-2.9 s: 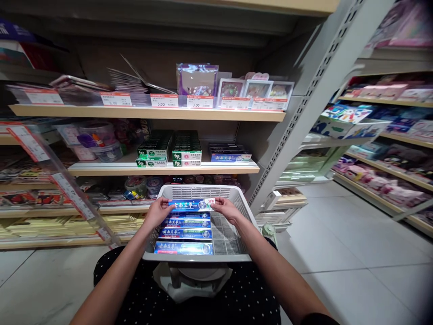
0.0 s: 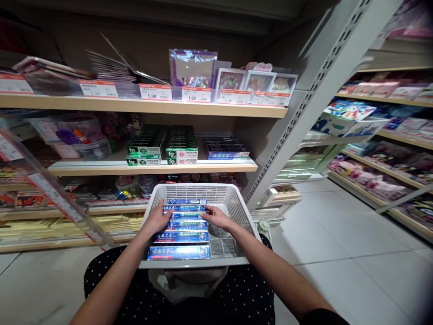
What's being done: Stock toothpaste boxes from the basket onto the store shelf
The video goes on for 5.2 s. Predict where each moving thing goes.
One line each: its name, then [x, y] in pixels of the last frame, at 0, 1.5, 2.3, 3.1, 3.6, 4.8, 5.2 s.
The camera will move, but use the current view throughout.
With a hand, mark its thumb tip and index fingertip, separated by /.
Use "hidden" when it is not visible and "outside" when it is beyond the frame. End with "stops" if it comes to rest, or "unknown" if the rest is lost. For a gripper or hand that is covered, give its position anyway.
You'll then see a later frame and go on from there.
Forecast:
blue toothpaste box: [185, 209] [188, 206] [229, 163] [226, 157] stops
left hand: [171, 210]/[166, 200] [170, 202]/[168, 202] [214, 161]/[212, 157] [211, 155]/[209, 155] [212, 164]/[210, 151] [170, 214]/[174, 208] [174, 208]/[173, 202]
right hand: [200, 216]/[199, 208] [207, 203]/[207, 198] [243, 162]/[253, 153] [239, 156]/[244, 149] [238, 160]/[251, 148] [202, 215]/[197, 205] [206, 208]/[205, 200]

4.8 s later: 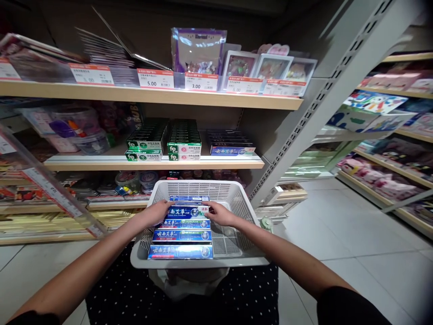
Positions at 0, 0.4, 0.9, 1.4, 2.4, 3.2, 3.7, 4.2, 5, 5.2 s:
blue toothpaste box: [187, 212] [190, 206] [193, 203] [199, 198] [232, 155] [234, 152] stops
blue toothpaste box: [185, 224] [185, 224] [185, 224] [185, 224] [185, 224] [185, 224] [185, 224] [186, 220] [193, 207] [193, 207]
left hand: [172, 212]/[176, 205] [176, 205]/[175, 199] [178, 202]/[177, 202] [184, 197]/[181, 193] [216, 153]/[215, 150] [217, 156]/[214, 148] [182, 204]/[187, 198] [165, 229]/[174, 221] [177, 208]/[176, 201] [178, 207]/[176, 200]
right hand: [205, 214]/[200, 202] [210, 206]/[208, 198] [210, 203]/[209, 200] [214, 197]/[216, 192] [245, 155]/[251, 149] [244, 157]/[261, 144] [218, 206]/[215, 189] [207, 231]/[198, 216] [211, 203]/[209, 202] [210, 203]/[209, 203]

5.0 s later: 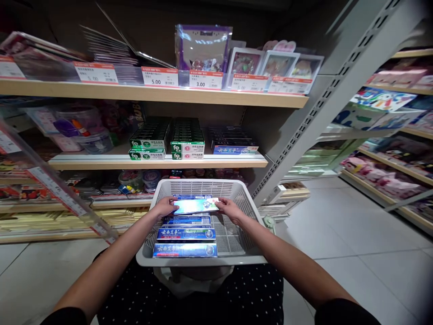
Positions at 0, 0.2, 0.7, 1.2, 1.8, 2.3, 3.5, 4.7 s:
blue toothpaste box: [196, 206] [196, 206] [198, 201] [234, 157] [234, 154] [235, 151] stops
blue toothpaste box: [187, 233] [187, 233] [187, 233] [187, 233] [187, 233] [187, 233] [186, 233] [193, 201]
left hand: [181, 207]/[180, 200] [181, 206]/[179, 199] [185, 202]/[181, 200] [219, 159]/[213, 151] [219, 152]/[219, 148] [219, 150]/[217, 150] [170, 257]/[181, 226] [183, 199]/[174, 190]
right hand: [214, 202]/[212, 200] [213, 202]/[212, 202] [214, 204]/[213, 202] [252, 159]/[261, 148] [251, 153]/[258, 144] [250, 151]/[257, 142] [211, 256]/[195, 227] [214, 196]/[219, 193]

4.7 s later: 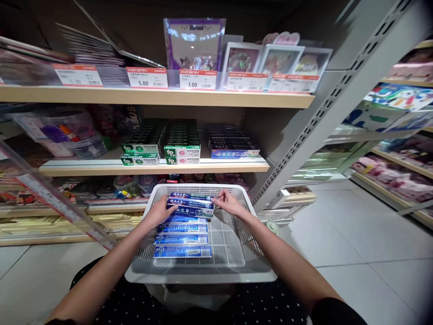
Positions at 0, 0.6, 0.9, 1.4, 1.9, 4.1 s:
blue toothpaste box: [191, 207] [193, 209] [192, 208] [229, 171] [233, 158] [236, 154]
left hand: [178, 206]/[170, 197] [175, 203]/[170, 203] [176, 204]/[170, 203] [213, 174]/[207, 171] [218, 160]/[216, 154] [177, 197]/[174, 193]
right hand: [211, 203]/[217, 200] [210, 203]/[218, 202] [209, 207]/[217, 204] [255, 169]/[258, 163] [254, 162]/[260, 154] [208, 199]/[211, 195]

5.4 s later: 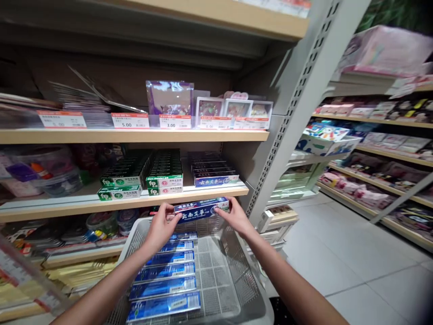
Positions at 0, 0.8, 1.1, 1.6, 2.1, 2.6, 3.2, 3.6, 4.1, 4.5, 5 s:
blue toothpaste box: [200, 210] [219, 184] stops
blue toothpaste box: [177, 237] [177, 237] [177, 237] [177, 237] [174, 237] [175, 237] [179, 234] [180, 232] [181, 231] [184, 224] [221, 177]
left hand: [182, 214]/[174, 211] [202, 187]/[199, 182] [197, 191]/[198, 182] [154, 222]/[157, 218] [159, 241]/[156, 236] [156, 243]/[156, 236] [161, 230]/[159, 227] [162, 230]/[163, 228] [162, 232]/[160, 228] [164, 228]/[158, 222] [203, 179]/[197, 170]
right hand: [216, 208]/[222, 199] [232, 187]/[238, 175] [231, 188]/[242, 174] [202, 221]/[205, 210] [190, 246]/[192, 238] [191, 246]/[190, 237] [195, 232]/[197, 228] [192, 232]/[200, 225] [192, 231]/[201, 224] [199, 226]/[208, 216] [237, 179]/[248, 168]

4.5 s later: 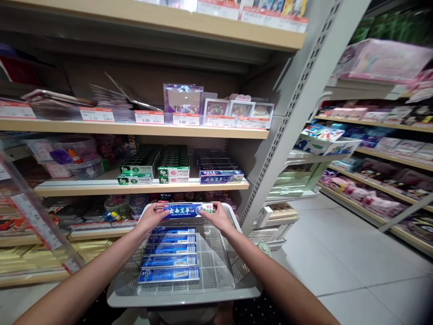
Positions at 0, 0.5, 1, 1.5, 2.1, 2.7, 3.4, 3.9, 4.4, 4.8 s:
blue toothpaste box: [189, 210] [224, 170] [221, 169] [219, 165] stops
blue toothpaste box: [174, 231] [174, 231] [174, 231] [174, 231] [174, 231] [176, 231] [177, 229] [182, 229] [185, 224] [185, 225]
left hand: [172, 210]/[167, 206] [208, 169]/[203, 162] [207, 167]/[204, 162] [205, 163]/[203, 160] [207, 167]/[206, 154] [163, 238]/[164, 227] [161, 228]/[163, 228] [167, 229]/[166, 226] [173, 221]/[169, 223] [174, 223]/[167, 223]
right hand: [202, 211]/[210, 204] [238, 171]/[248, 163] [236, 168]/[243, 161] [233, 165]/[240, 159] [234, 165]/[244, 155] [191, 236]/[188, 230] [194, 230]/[191, 221] [200, 231]/[201, 222] [199, 220]/[205, 219] [198, 220]/[206, 218]

